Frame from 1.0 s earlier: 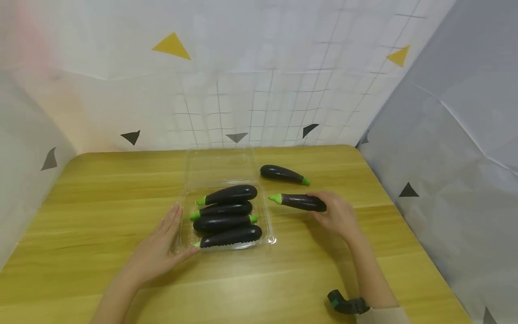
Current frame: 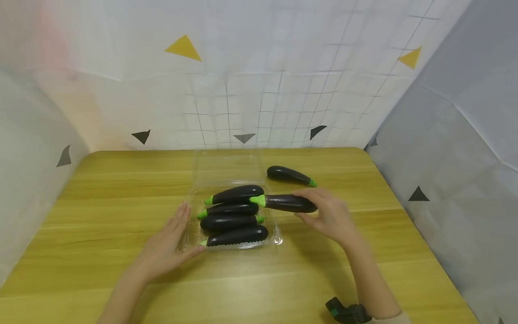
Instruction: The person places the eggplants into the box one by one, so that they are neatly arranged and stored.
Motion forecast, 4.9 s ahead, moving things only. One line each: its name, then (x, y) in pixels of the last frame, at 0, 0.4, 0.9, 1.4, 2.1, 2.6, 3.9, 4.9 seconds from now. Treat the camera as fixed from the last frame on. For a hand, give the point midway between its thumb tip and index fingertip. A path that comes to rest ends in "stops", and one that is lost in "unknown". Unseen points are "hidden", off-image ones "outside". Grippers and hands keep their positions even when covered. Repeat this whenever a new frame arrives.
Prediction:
dark purple eggplant with green stem: (286, 203) (268, 206) (243, 213) (237, 214) (236, 214) (240, 211) stops
right hand: (301, 206) (283, 207) (258, 212) (253, 215) (252, 214) (276, 206) (306, 192) (306, 184)

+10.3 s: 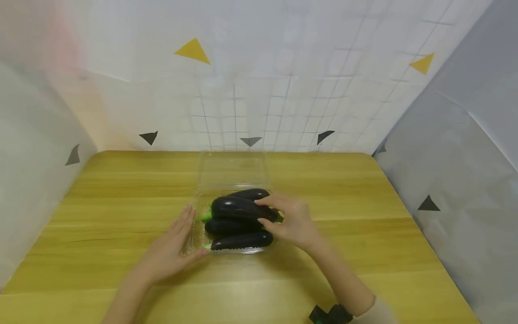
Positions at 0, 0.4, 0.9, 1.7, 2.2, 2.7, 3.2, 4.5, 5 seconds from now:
dark purple eggplant with green stem: (246, 210) (238, 229) (239, 232) stops
right hand: (262, 213) (253, 229) (254, 231) (270, 213) (272, 209) (270, 201) (270, 196) (275, 181) (274, 181)

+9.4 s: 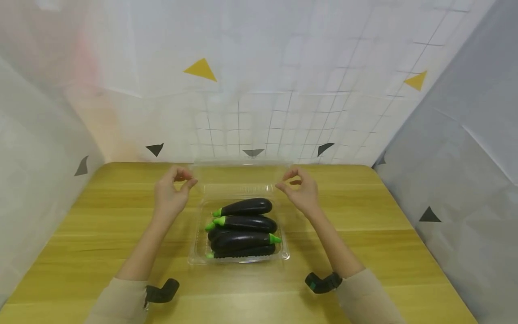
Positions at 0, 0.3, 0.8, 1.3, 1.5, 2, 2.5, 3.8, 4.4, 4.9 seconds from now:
clear plastic box with hinged lid: (240, 217) (240, 217) (240, 217) (240, 218) (240, 219) (240, 225) stops
left hand: (198, 179) (198, 180) (196, 175) (195, 178) (195, 182) (193, 208) (192, 235) (198, 259) stops
right hand: (286, 181) (291, 176) (292, 176) (294, 177) (294, 181) (293, 206) (291, 235) (287, 255) stops

